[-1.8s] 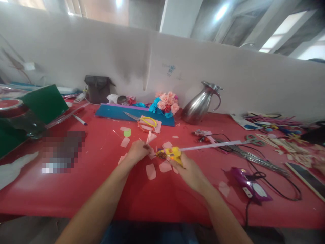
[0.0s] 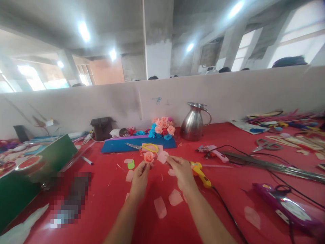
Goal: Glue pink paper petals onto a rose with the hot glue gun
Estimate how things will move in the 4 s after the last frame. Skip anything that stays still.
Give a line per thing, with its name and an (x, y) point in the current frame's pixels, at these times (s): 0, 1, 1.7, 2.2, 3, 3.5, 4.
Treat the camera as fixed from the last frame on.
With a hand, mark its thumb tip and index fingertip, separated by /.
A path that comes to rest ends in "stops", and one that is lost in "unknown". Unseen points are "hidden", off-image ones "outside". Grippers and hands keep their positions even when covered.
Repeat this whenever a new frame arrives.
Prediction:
pink paper petal: (162, 157) (157, 162) (156, 163) (156, 161) hidden hidden hidden
left hand: (150, 163)/(153, 167) (153, 166)/(154, 165) (154, 166)/(155, 164) (153, 166)/(154, 163) (154, 167)/(156, 162) (155, 170)/(157, 163) (155, 167)/(157, 165)
right hand: (166, 156)/(164, 159) (160, 159)/(154, 161) (158, 160)/(154, 160) (157, 161)/(153, 162) (155, 167)/(153, 164) (153, 168)/(152, 165) (155, 166)/(153, 163)

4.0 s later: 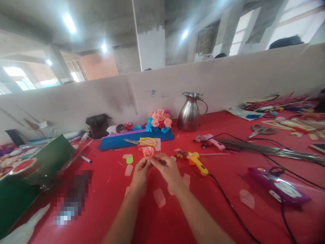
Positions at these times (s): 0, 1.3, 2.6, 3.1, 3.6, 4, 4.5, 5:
pink paper rose: (148, 152) (147, 156) (151, 160) (149, 152) (153, 153) (152, 156) (151, 156) (148, 152)
right hand: (152, 159)/(150, 156) (150, 162)/(149, 159) (150, 163)/(149, 159) (155, 161)/(155, 158) stops

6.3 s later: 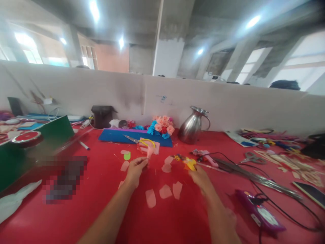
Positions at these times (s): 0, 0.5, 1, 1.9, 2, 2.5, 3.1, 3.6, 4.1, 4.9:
yellow hot glue gun: (190, 163) (190, 163) (184, 169) (177, 173) (177, 173) (178, 172) (175, 170) (177, 172) (183, 172) (193, 172)
pink paper rose: (150, 150) (148, 150) (153, 154) (153, 160) (153, 160) (154, 161) (153, 161) (153, 160) (153, 161) (145, 150)
pink paper petal: hidden hidden (158, 164) (156, 172) (156, 173) (155, 173) (155, 173) (155, 173) (155, 173) hidden
left hand: (148, 159)/(148, 159) (147, 159)/(146, 159) (151, 162)/(150, 163) (151, 166)/(150, 167) (151, 166)/(149, 167) (151, 166)/(149, 168) (151, 167)/(149, 168) (151, 167)/(150, 168) (151, 168)/(150, 168) (145, 158)/(143, 158)
right hand: (188, 171)/(187, 168) (181, 168)/(185, 168) (177, 174)/(179, 174) (172, 176)/(173, 173) (172, 177)/(173, 173) (172, 177)/(173, 173) (171, 175)/(172, 173) (172, 178)/(174, 176) unknown

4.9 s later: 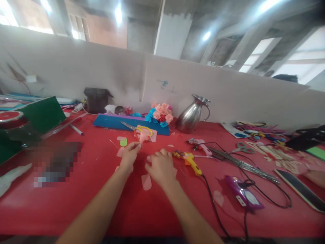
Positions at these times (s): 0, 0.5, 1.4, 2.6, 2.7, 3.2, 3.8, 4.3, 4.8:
pink paper rose: (144, 137) (144, 135) (147, 140) (152, 142) (152, 142) (151, 137) (160, 139) (161, 141) (162, 143)
pink paper petal: hidden hidden (153, 152) (152, 152) (152, 152) (159, 148) (155, 152) (156, 150) (157, 148)
left hand: (143, 144)/(141, 145) (142, 144)/(141, 145) (143, 151)/(142, 148) (146, 152)/(147, 150) (146, 151)/(147, 149) (148, 146)/(147, 145) (152, 149)/(153, 146) (154, 150)/(154, 147) (153, 149)/(154, 151)
right hand: (148, 162)/(151, 161) (156, 151)/(152, 148) (159, 160)/(150, 155) (162, 159)/(156, 156) (160, 158)/(155, 155) (165, 152)/(161, 151) (162, 154)/(160, 154) stops

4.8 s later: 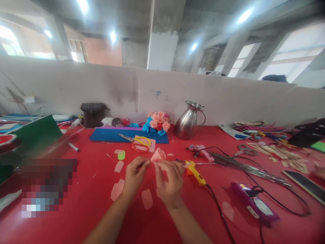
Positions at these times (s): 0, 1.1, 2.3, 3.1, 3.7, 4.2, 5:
pink paper rose: (159, 155) (151, 153) (154, 156) (155, 156) (157, 158) (153, 168) (149, 166)
pink paper petal: (154, 161) (143, 157) (146, 156) (148, 155) (150, 157) (151, 160) (156, 162)
left hand: (150, 162)/(151, 164) (149, 163)/(145, 161) (149, 162)/(148, 160) (149, 162)/(152, 156) (152, 165)/(155, 158) (154, 169)/(156, 162) (152, 169)/(154, 165)
right hand: (158, 167)/(158, 165) (150, 167)/(148, 165) (149, 167)/(148, 166) (151, 168)/(149, 166) (152, 168)/(150, 166) (154, 171)/(150, 169) (165, 164)/(159, 164)

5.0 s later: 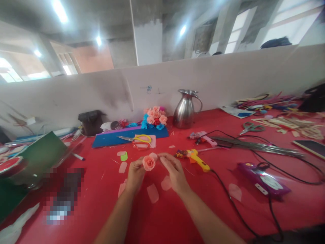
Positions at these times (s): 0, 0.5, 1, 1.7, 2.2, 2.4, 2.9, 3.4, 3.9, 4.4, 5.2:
pink paper rose: (148, 163) (149, 155) (149, 155) (147, 154) (150, 152) (151, 154) (154, 155) (152, 161) (146, 153) (142, 151) (147, 157)
left hand: (152, 164)/(154, 161) (152, 163)/(153, 159) (152, 164)/(154, 158) (151, 162)/(152, 158) (151, 161)/(151, 159) (152, 162)/(152, 160) (154, 164)/(156, 163) (153, 165)/(156, 161) (148, 160)/(148, 156) (145, 157)/(145, 155) (149, 161)/(151, 155)
right hand: (162, 158)/(157, 158) (155, 161)/(153, 162) (153, 162)/(153, 162) (151, 164)/(154, 162) (153, 162)/(153, 160) (157, 163)/(155, 162) (153, 165)/(152, 164) (151, 167)/(151, 166) (158, 161)/(155, 155) (202, 161)/(203, 158) (154, 152)/(152, 155)

